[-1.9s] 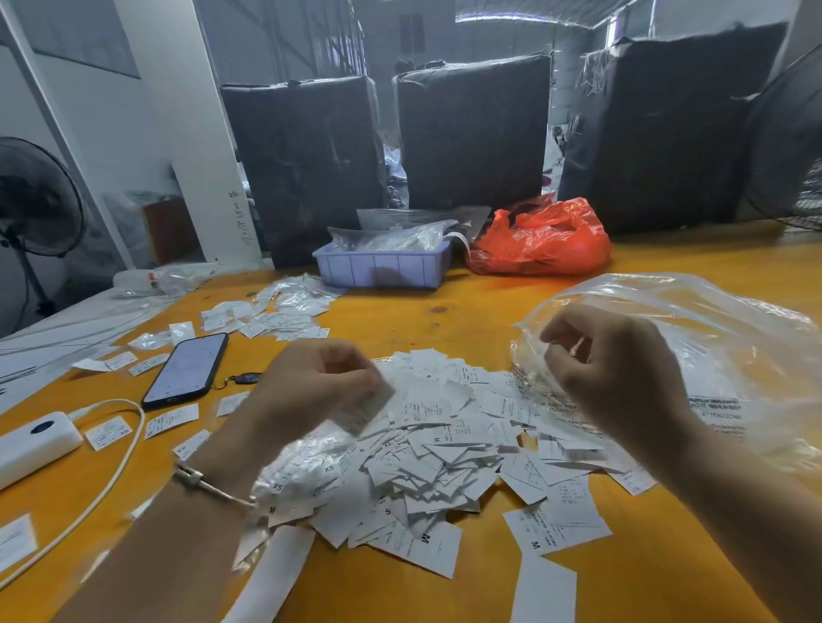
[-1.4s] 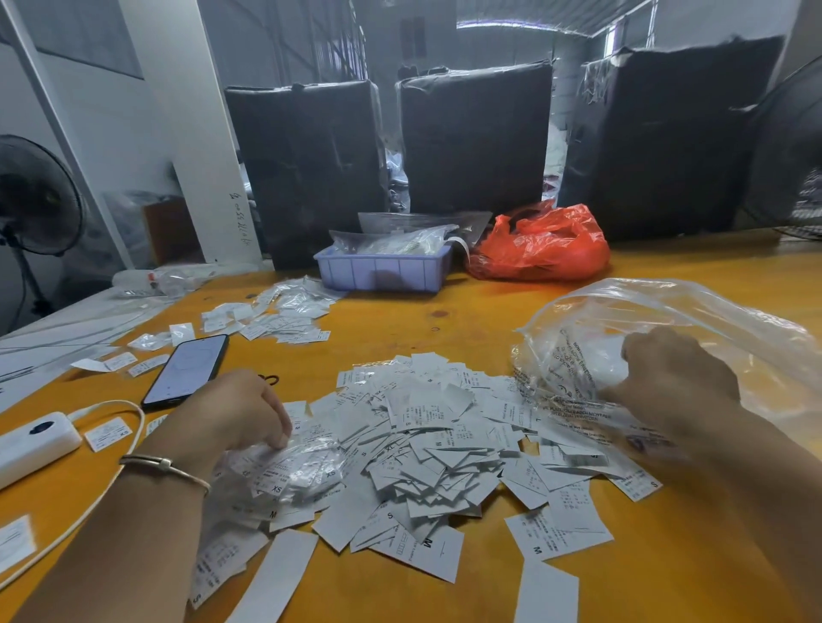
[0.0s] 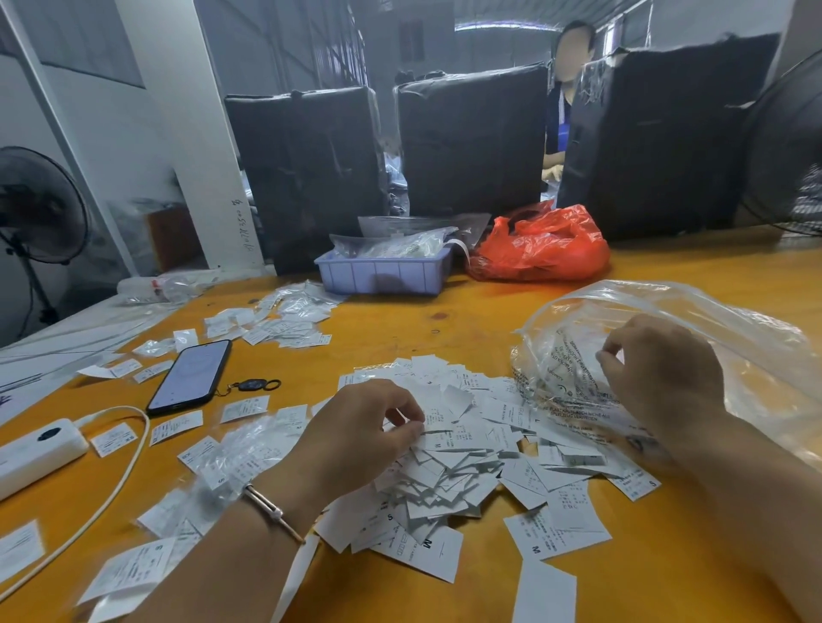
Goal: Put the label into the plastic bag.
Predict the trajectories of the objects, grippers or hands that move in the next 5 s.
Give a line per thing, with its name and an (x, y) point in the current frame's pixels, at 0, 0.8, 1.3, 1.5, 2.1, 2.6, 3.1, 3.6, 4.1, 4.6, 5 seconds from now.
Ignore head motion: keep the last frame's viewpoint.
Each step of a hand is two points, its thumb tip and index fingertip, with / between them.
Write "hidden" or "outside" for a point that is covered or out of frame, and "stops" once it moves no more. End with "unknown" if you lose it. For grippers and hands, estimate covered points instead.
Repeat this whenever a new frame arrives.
small clear plastic bag: hidden (457, 419) (386, 379) (391, 391) (416, 387) (446, 411) (448, 424) (444, 400) (449, 399) (449, 396) (440, 396)
white paper label marked S: hidden hidden hidden (471, 439) (484, 381) (468, 393) (474, 384) (501, 344) (486, 357) (492, 369) (490, 390)
left hand: (421, 417)/(425, 416) (458, 417)/(460, 407) (377, 361)/(369, 363) (387, 386)/(370, 362) (419, 402)/(424, 395) (460, 423)/(458, 422) (457, 433)/(458, 427) (441, 398)/(442, 391) (450, 415)/(449, 396) (445, 393)/(458, 378) (455, 411)/(462, 376)
right hand: (611, 350)/(615, 362) (467, 408)/(460, 387) (431, 441)/(411, 418) (441, 449)/(437, 432) (481, 394)/(462, 369) (465, 408)/(463, 410) (465, 409)/(464, 402) (507, 341)/(512, 345) (499, 349)/(491, 350) (515, 364)/(479, 349) (472, 393)/(470, 400)

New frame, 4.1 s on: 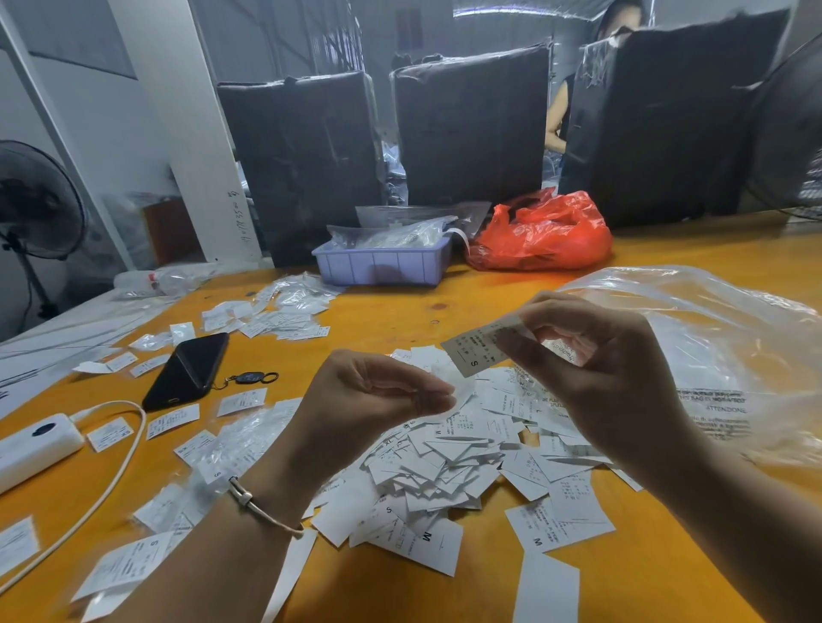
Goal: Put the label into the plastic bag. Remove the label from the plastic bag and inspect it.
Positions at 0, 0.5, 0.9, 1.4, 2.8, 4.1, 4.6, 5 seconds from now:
small clear plastic bag: (448, 389) (447, 387) (438, 386) (445, 390) (456, 406) (445, 414) (288, 427) (289, 449)
white paper label marked S: (485, 346) (492, 358) (490, 380) (536, 308) (485, 385) (445, 414) (283, 430) hidden
left hand: (449, 405)/(448, 387) (443, 383)/(457, 368) (454, 401)/(461, 366) (450, 385)/(453, 368) (461, 400)/(463, 390) (454, 390)/(455, 387) (297, 393)/(300, 398) (295, 424)/(295, 414)
right hand: (499, 337)/(491, 338) (516, 353)/(478, 338) (471, 383)/(469, 390) (530, 309)/(535, 246) (486, 377)/(480, 378) (467, 395)/(470, 388) (587, 339)/(579, 350) (612, 363)/(609, 359)

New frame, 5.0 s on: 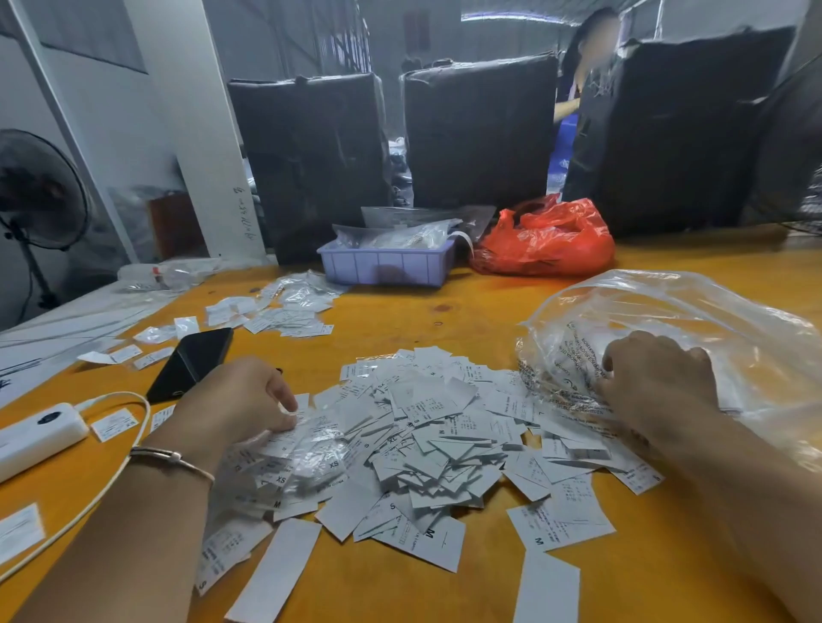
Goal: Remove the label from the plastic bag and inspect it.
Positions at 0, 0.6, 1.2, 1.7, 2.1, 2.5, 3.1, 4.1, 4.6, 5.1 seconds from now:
small clear plastic bag: hidden hidden hidden (458, 411) (412, 388) (421, 385) (442, 394) (454, 388) (462, 398) (462, 400)
white paper label marked M: hidden hidden hidden hidden hidden (466, 439) (495, 419) (523, 321) (503, 351) (493, 367)
left hand: (299, 420)/(300, 410) (402, 386)/(402, 383) (428, 397)/(431, 400) (465, 411)/(464, 385) (410, 360)/(400, 371) (415, 386)/(403, 356) (429, 395)/(411, 379) (453, 393)/(445, 382) (463, 405)/(451, 386) (465, 404)/(450, 385)
right hand: (614, 369)/(611, 366) (635, 363)/(626, 362) (608, 336)/(616, 344) (469, 406)/(459, 406) (473, 433)/(472, 405) (463, 439)/(462, 413) (511, 392)/(476, 395) (514, 335)/(515, 323) (494, 364)/(502, 347) (490, 378)/(493, 371)

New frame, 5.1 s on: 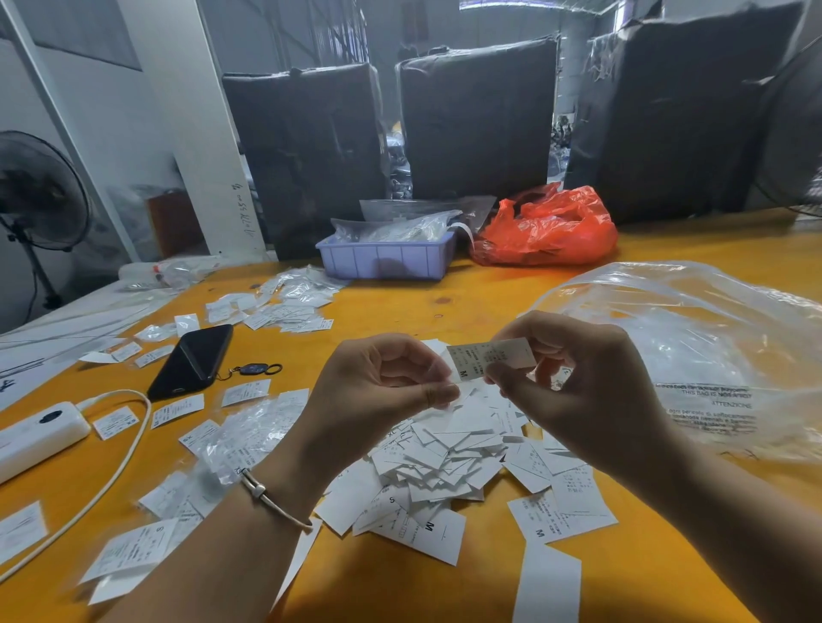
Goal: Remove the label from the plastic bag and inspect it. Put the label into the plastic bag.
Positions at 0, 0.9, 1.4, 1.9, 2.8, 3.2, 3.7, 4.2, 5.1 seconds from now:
small clear plastic bag: (460, 392) (450, 425) (460, 407) (460, 411) (467, 395) (387, 414) (283, 450) hidden hidden
white paper label marked M: (491, 357) (479, 386) (466, 391) (460, 411) (467, 399) (387, 418) (279, 454) hidden hidden
left hand: (462, 396)/(448, 376) (466, 402)/(462, 402) (464, 392)/(465, 384) (468, 399)/(472, 368) (454, 368)/(456, 351) (391, 388)/(396, 387) (295, 429)/(306, 416) (375, 365)/(379, 363) (466, 389)/(464, 364)
right hand: (488, 368)/(491, 361) (483, 374)/(486, 373) (480, 372)/(486, 366) (476, 387)/(465, 379) (476, 386)/(477, 383) (519, 354)/(517, 346) (611, 359)/(627, 341) (631, 354)/(627, 342) (475, 390)/(468, 388)

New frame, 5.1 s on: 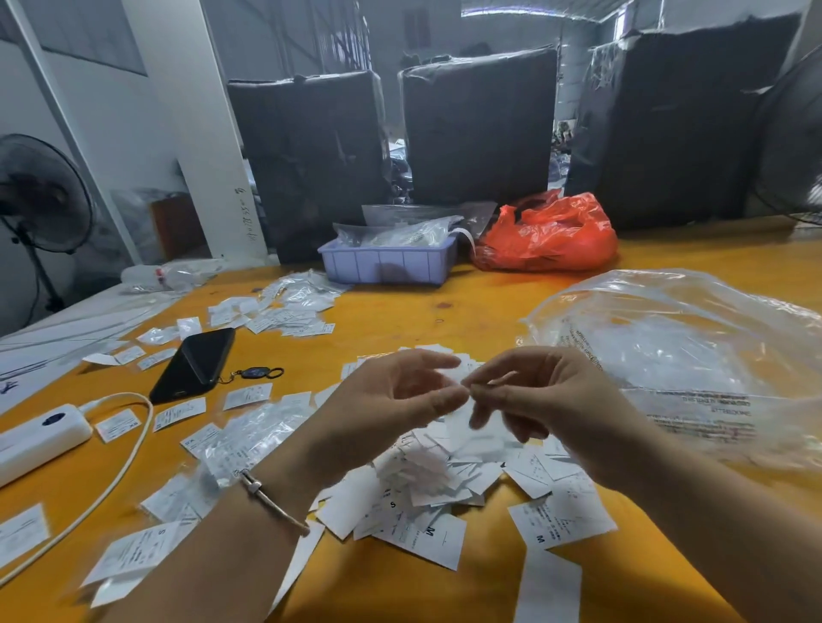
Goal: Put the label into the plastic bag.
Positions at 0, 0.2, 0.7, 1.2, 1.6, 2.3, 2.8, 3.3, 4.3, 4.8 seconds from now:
small clear plastic bag: (479, 417) (459, 400) (455, 422) (400, 382) (412, 390) (419, 387) (418, 382) (421, 385) (452, 396) (452, 395)
white paper label marked S: hidden hidden hidden hidden hidden hidden hidden (465, 442) (498, 344) (496, 346)
left hand: (467, 394)/(465, 370) (449, 394)/(449, 395) (461, 417)/(457, 399) (383, 371)/(389, 372) (405, 387)/(396, 378) (408, 381)/(410, 381) (407, 376)/(410, 383) (408, 379)/(411, 384) (447, 391)/(449, 375) (457, 395)/(455, 372)
right hand: (476, 396)/(469, 393) (476, 397)/(466, 375) (454, 408)/(462, 426) (448, 403)/(432, 343) (444, 426)/(439, 417) (452, 424)/(445, 424) (446, 462)/(462, 430) (466, 445)/(461, 428) (509, 347)/(506, 306) (496, 352)/(512, 290)

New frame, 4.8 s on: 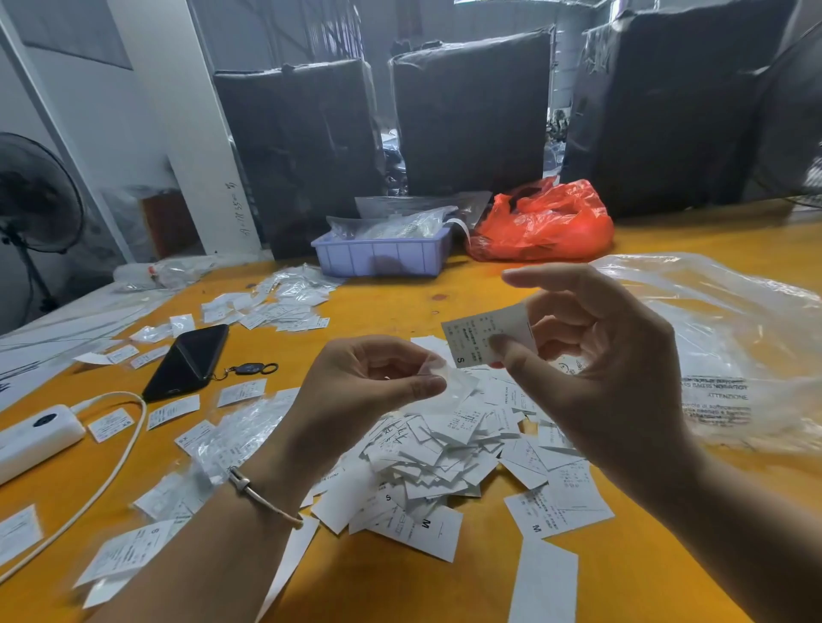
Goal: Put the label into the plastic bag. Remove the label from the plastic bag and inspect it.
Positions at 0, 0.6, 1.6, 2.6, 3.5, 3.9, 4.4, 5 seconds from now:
small clear plastic bag: (444, 387) (438, 385) (447, 402) (302, 433) hidden hidden hidden hidden
white paper label marked S: (488, 335) (475, 345) (447, 402) (294, 437) hidden hidden hidden hidden
small clear plastic bag: hidden hidden hidden hidden hidden hidden (609, 318) (457, 405)
left hand: (449, 386)/(448, 363) (442, 381)/(439, 360) (451, 386)/(454, 381) (289, 409)/(283, 423) (384, 389)/(391, 390) (392, 394)/(398, 394) (395, 394)/(397, 398) (453, 411)/(457, 406)
right hand: (488, 341)/(504, 277) (485, 341)/(484, 305) (462, 362)/(453, 364) (616, 350)/(617, 354) (607, 338)/(614, 348) (638, 341)/(617, 323) (614, 302)/(606, 293) (464, 381)/(463, 357)

